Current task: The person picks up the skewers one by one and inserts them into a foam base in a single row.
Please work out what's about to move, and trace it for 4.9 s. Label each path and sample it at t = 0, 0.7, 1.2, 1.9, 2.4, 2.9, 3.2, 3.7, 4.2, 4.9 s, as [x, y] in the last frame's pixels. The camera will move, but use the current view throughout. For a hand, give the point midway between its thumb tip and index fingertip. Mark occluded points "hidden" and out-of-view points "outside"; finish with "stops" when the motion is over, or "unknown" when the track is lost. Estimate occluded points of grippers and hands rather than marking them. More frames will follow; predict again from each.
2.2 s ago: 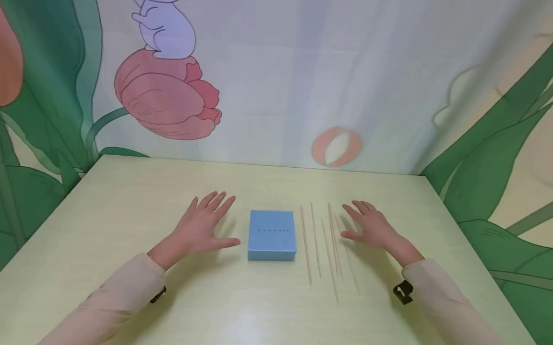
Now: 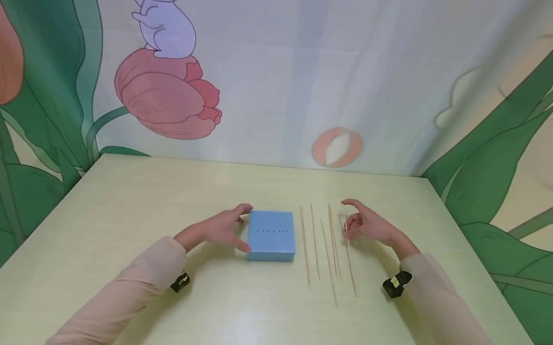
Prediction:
wooden skewer: [349, 255] [347, 235] [345, 214] [326, 209] [306, 196] [286, 191] [276, 190] [266, 195] [262, 202] [262, 203]
right hand: [338, 214] [340, 202] [338, 206] [322, 199] [301, 193] [281, 189] [272, 189] [263, 193] [259, 200] [271, 200]

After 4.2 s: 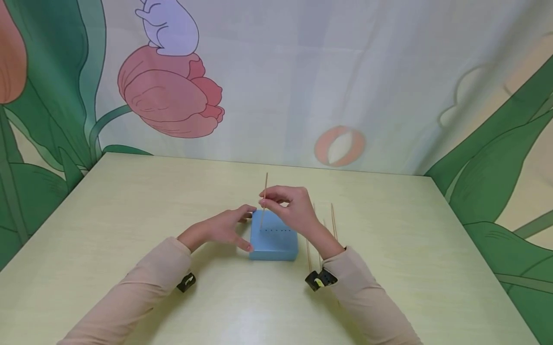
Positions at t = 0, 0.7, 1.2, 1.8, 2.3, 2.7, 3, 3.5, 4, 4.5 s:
right hand: [262, 198] [274, 197] [300, 200] [323, 205] [327, 207] stops

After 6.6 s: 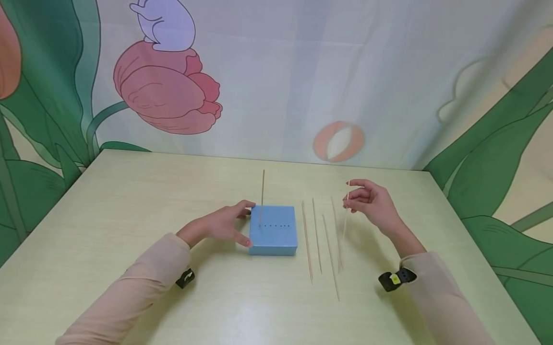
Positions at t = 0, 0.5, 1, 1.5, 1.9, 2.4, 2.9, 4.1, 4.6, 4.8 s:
wooden skewer: [345, 224] [336, 205] [320, 206] [305, 195] [290, 191] [278, 190] [271, 192] [267, 198] stops
right hand: [340, 191] [331, 189] [320, 186] [304, 183] [289, 181] [279, 180] [272, 183] [267, 188] [273, 191] [282, 194]

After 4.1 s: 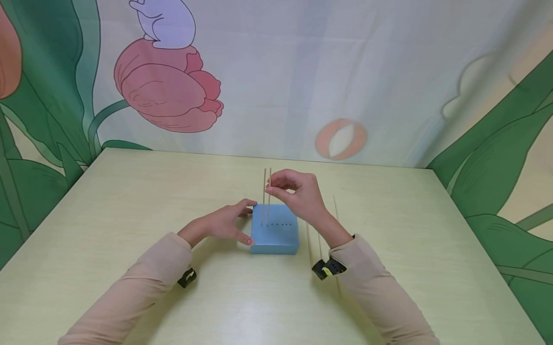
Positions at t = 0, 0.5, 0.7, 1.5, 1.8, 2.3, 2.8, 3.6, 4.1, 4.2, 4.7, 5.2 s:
wooden skewer: [336, 207] [336, 207] [336, 207] [336, 207] [336, 207] [336, 207] [336, 207] [342, 232] [345, 227] [345, 225] [344, 219] [345, 211]
right hand: [268, 186] [274, 189] [284, 193] [316, 198] [326, 200] [332, 204] [329, 202] [333, 204] [338, 198] [340, 195] [343, 185] [341, 185]

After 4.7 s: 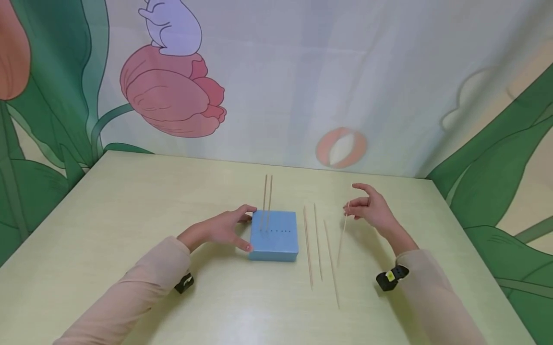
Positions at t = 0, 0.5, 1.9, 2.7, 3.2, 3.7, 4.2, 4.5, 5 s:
wooden skewer: [344, 228] [345, 219] [315, 203] [289, 194] [281, 196] [277, 200] stops
right hand: [343, 193] [341, 193] [312, 190] [287, 189] [279, 191] [275, 194] [275, 198] [283, 202] [305, 207]

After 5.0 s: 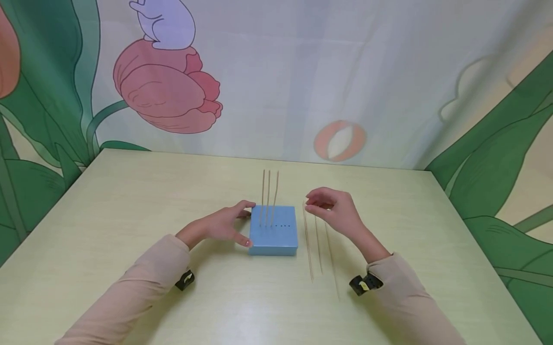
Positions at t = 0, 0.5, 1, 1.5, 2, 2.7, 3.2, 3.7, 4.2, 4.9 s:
wooden skewer: [332, 257] [332, 257] [332, 257] [332, 257] [333, 257] [332, 249] [335, 241] [335, 227] [329, 216] [309, 197]
right hand: [304, 201] [317, 207] [321, 216] [320, 217] [321, 217] [325, 210] [329, 201] [332, 190] [327, 186] [311, 177]

